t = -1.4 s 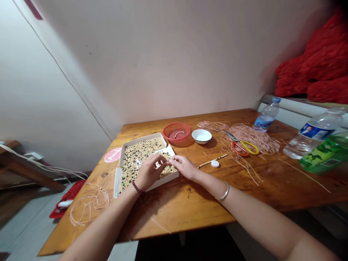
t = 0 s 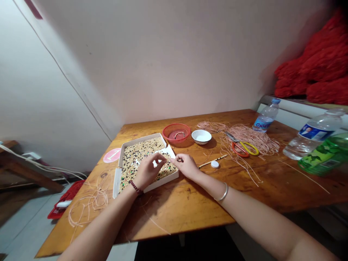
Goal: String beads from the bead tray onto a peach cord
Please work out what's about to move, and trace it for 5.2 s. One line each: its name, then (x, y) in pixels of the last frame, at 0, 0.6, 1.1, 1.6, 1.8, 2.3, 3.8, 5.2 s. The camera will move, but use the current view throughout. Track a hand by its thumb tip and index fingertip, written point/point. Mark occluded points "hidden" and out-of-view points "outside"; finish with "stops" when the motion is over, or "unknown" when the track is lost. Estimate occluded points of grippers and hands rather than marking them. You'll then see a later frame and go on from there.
left hand: (166, 161)/(166, 162) (167, 162)/(168, 161) (166, 162)/(168, 161) (167, 162)/(169, 162) (167, 162)/(168, 162) (166, 162)/(164, 160) (169, 168)/(167, 165) (170, 168)/(167, 165)

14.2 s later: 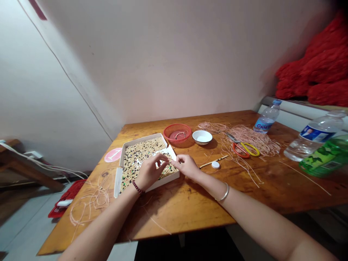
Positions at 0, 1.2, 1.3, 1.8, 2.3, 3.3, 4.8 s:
right hand: (171, 161)/(178, 166) (171, 162)/(178, 167) (171, 162)/(178, 167) (171, 163)/(178, 167) (171, 162)/(178, 166) (170, 162)/(168, 163) (171, 161)/(174, 166)

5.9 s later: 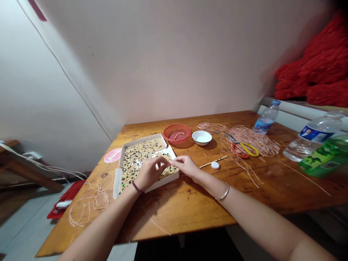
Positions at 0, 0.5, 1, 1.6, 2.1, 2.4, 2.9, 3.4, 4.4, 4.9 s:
left hand: (168, 165)/(168, 165) (169, 165)/(168, 165) (168, 164)/(168, 164) (168, 165)/(168, 165) (169, 165)/(167, 165) (168, 165)/(167, 165) (169, 165)/(168, 166) (168, 165)/(168, 166) (165, 163)/(165, 164) (168, 173)/(167, 173)
right hand: (170, 162)/(169, 166) (170, 162)/(169, 165) (170, 162)/(170, 165) (170, 162)/(170, 165) (169, 163)/(169, 165) (169, 163)/(168, 164) (169, 163)/(169, 165) (170, 163)/(170, 164) (172, 161)/(173, 164) (171, 159)/(176, 161)

